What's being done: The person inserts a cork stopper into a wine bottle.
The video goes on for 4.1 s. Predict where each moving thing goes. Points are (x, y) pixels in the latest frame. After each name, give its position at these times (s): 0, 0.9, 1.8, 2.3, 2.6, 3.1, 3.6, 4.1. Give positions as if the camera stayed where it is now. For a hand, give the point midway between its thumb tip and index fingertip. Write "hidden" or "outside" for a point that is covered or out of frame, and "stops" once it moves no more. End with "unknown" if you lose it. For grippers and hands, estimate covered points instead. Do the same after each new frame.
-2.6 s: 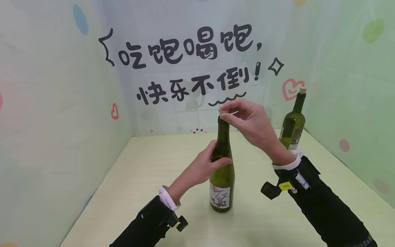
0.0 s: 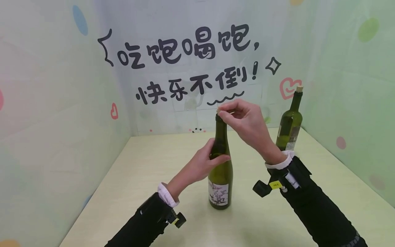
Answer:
green wine bottle with blossom label: (220, 166) (220, 165) (220, 166) (227, 165) (234, 163) (246, 157) (253, 149) (259, 141)
tan cork stopper: (220, 110) (221, 112) (222, 112) (231, 111) (241, 109) (254, 105) (262, 100) (269, 94)
left hand: (223, 149) (215, 142) (181, 139) (168, 140) (163, 141) (159, 142) unknown
right hand: (217, 113) (216, 123) (213, 158) (221, 160) (229, 157) (240, 153) (249, 145) (255, 139)

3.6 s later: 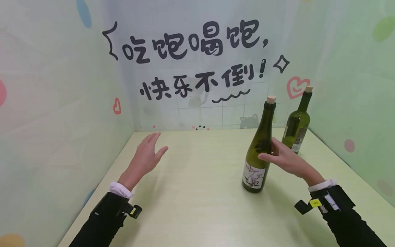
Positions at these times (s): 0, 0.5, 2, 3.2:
green wine bottle with blossom label: (260, 150) (266, 142) (266, 121) (265, 114)
tan cork stopper: (271, 99) (278, 93) (275, 80) (273, 75)
right hand: (255, 146) (262, 140) (260, 121) (261, 112)

